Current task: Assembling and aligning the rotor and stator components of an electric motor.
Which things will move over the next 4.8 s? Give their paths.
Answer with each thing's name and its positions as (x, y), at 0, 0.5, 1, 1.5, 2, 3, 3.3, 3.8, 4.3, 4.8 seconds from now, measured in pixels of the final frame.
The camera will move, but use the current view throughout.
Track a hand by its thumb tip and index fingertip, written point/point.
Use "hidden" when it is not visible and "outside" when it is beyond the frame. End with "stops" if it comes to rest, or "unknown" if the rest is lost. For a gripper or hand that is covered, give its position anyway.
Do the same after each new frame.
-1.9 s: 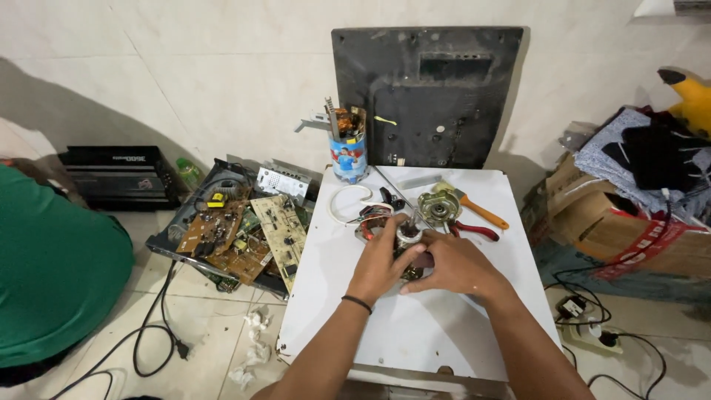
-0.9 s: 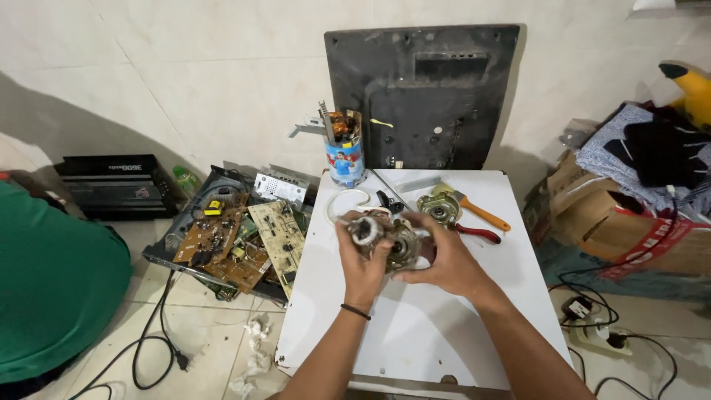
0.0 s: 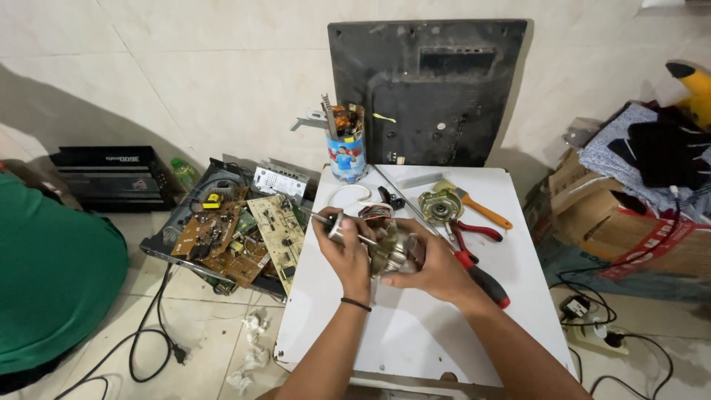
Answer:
metal motor rotor with shaft: (338, 228) (342, 226) (337, 223) (338, 226) (336, 224) (319, 224) (323, 223) (324, 223) (333, 223) (322, 224)
round metal motor end cover: (391, 249) (396, 247) (393, 250) (386, 245) (380, 238) (366, 230) (370, 232) (371, 233) (378, 236) (371, 233)
brown sanding block: (417, 251) (414, 253) (413, 257) (420, 247) (430, 241) (425, 252) (445, 230) (421, 241) (425, 240) (430, 240)
left hand: (343, 216)/(336, 209) (341, 213)/(343, 212) (338, 208)/(341, 208) (341, 212)/(343, 208) (341, 209)/(337, 208) (315, 211)/(312, 215) (327, 208)/(324, 212) (326, 207)/(325, 213) (340, 207)/(334, 211) (325, 208)/(324, 211)
right hand: (382, 284)/(386, 225) (372, 272)/(382, 211) (376, 284)/(388, 218) (379, 274)/(399, 201) (406, 247)/(402, 240) (407, 268)/(414, 268) (415, 226)/(415, 230) (404, 247)/(404, 251) (401, 241)/(419, 265) (413, 246)/(435, 263)

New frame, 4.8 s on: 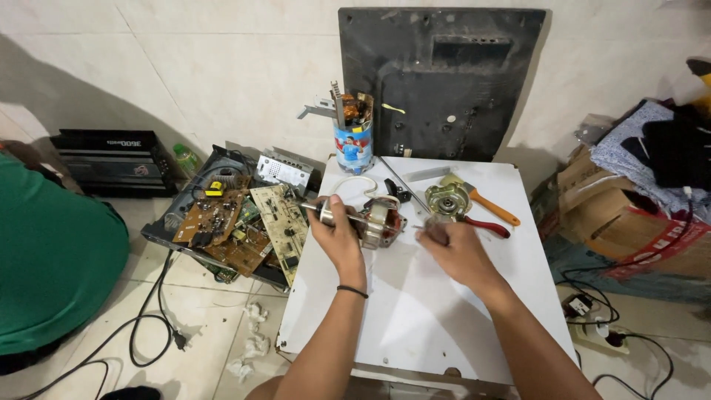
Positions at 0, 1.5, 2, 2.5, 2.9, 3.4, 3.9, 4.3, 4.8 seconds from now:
metal motor rotor with shaft: (328, 212) (337, 212) (324, 213) (338, 212) (344, 212) (356, 214) (304, 217) (339, 206) (379, 205)
round metal motor end cover: (377, 223) (382, 227) (369, 223) (384, 229) (390, 232) (403, 233) (426, 220) (472, 197) (461, 203)
brown sanding block: (437, 232) (442, 223) (423, 243) (444, 221) (436, 226) (426, 236) (446, 227) (487, 204) (466, 205)
left hand: (331, 196)/(330, 200) (349, 195)/(341, 201) (329, 197)/(328, 205) (349, 195)/(345, 200) (355, 196)/(350, 200) (369, 201)/(361, 200) (302, 201)/(308, 205) (333, 194)/(339, 195) (373, 200)/(378, 195)
right hand: (419, 237)/(440, 256) (410, 226)/(433, 248) (404, 249)/(426, 262) (420, 229)/(442, 227) (417, 230)/(433, 235) (380, 257)/(397, 202) (405, 239)/(431, 196) (449, 210)/(497, 187) (440, 217)/(470, 192)

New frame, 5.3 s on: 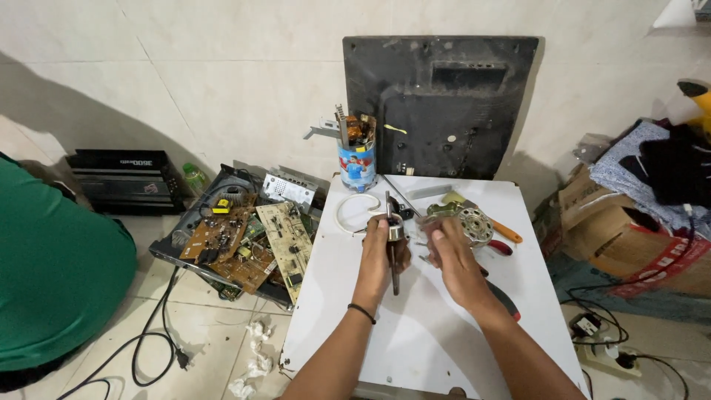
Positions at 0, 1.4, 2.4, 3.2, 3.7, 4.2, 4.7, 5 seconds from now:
metal motor rotor with shaft: (393, 229) (410, 249) stops
brown sanding block: (431, 236) (422, 255) (428, 244) (426, 245) (420, 255) (420, 260) (425, 256) (425, 248)
left hand: (380, 219)/(394, 221) (400, 237)/(406, 230) (400, 237)/(414, 235) (397, 239)/(412, 239) (402, 238)/(414, 235) (403, 237)/(413, 232) (401, 239)/(411, 232) (400, 241)/(414, 239)
right hand: (439, 230)/(427, 236) (423, 235)/(430, 238) (433, 225)/(435, 228) (429, 223)/(435, 228) (418, 233)/(426, 236) (420, 239)/(427, 241) (424, 234)/(430, 238) (430, 224)/(433, 227)

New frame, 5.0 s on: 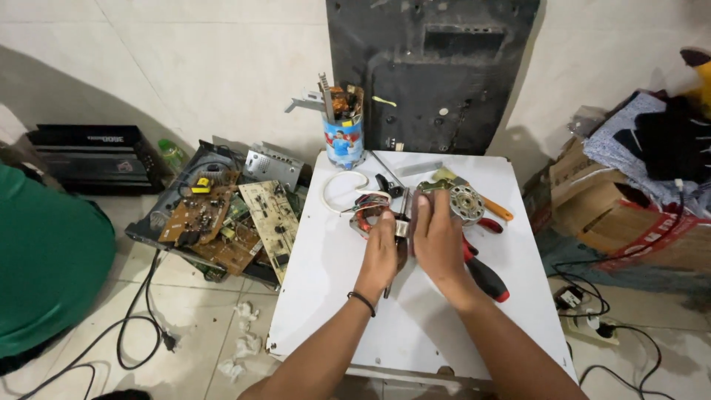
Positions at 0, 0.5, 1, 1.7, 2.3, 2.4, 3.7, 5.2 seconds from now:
brown sanding block: (414, 223) (412, 228) (409, 236) (409, 236) (429, 222) (432, 227) (415, 236) (414, 234)
left hand: (389, 217)/(403, 214) (391, 215)/(406, 212) (390, 213)/(402, 209) (389, 218)/(406, 214) (382, 211)/(406, 240) (379, 206)/(401, 242) (391, 213)/(397, 214) (386, 209)/(396, 231)
right hand: (420, 199)/(423, 202) (414, 207)/(422, 207) (407, 216)/(414, 214) (407, 214)/(414, 217) (435, 197)/(439, 198) (448, 199)/(440, 213) (416, 214)/(420, 219) (417, 210)/(421, 216)

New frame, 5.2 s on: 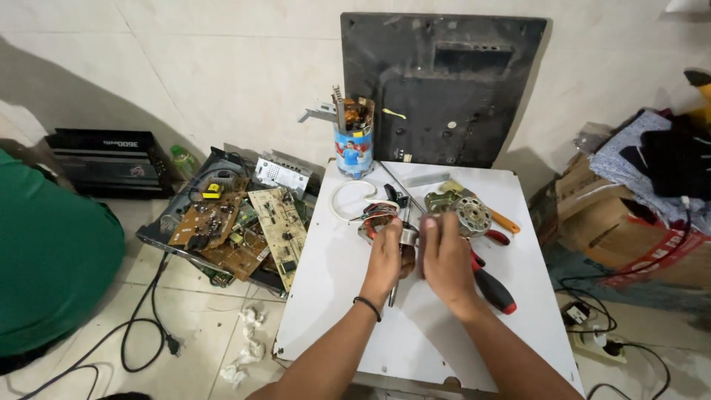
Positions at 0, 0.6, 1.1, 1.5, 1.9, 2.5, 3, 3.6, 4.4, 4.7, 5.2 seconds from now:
brown sanding block: (422, 244) (420, 239) (418, 237) (416, 242) (417, 246) (417, 236) (415, 239) (410, 252) (431, 238) (428, 241) (422, 246)
left hand: (395, 219)/(405, 241) (402, 227)/(413, 242) (402, 229)/(413, 241) (401, 225)/(413, 244) (393, 224)/(409, 244) (399, 225)/(411, 247) (399, 226)/(409, 247) (391, 224)/(409, 240) (399, 222)/(406, 237) (396, 220)/(403, 227) (390, 217)/(412, 224)
right hand: (426, 221)/(430, 227) (423, 213)/(426, 219) (424, 212)/(426, 219) (420, 221)/(425, 223) (422, 222)/(425, 227) (422, 214)/(424, 218) (423, 216)/(425, 219) (412, 230)/(417, 234) (445, 209)/(439, 227) (439, 217)/(434, 226) (424, 221)/(424, 227)

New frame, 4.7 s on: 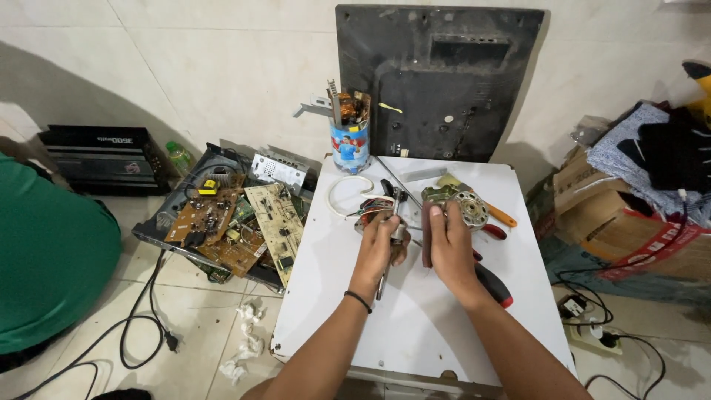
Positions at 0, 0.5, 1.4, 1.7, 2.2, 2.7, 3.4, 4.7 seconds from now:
metal motor rotor with shaft: (396, 230) (401, 227) (400, 221) (402, 225) (402, 227) (402, 234) (404, 235) (409, 240)
brown sanding block: (427, 233) (421, 238) (428, 235) (428, 235) (415, 243) (410, 238) (414, 240) (421, 224)
left hand: (395, 212)/(402, 220) (388, 209)/(411, 216) (403, 218)/(400, 202) (413, 224)/(410, 211) (396, 214)/(403, 204) (396, 217)/(409, 219) (393, 217)/(410, 228) (396, 219)/(413, 234)
right hand: (438, 209)/(433, 218) (423, 213)/(423, 220) (436, 208)/(431, 215) (438, 209)/(433, 216) (415, 220)/(417, 223) (412, 216)/(416, 217) (416, 216)/(422, 220) (425, 206)/(428, 209)

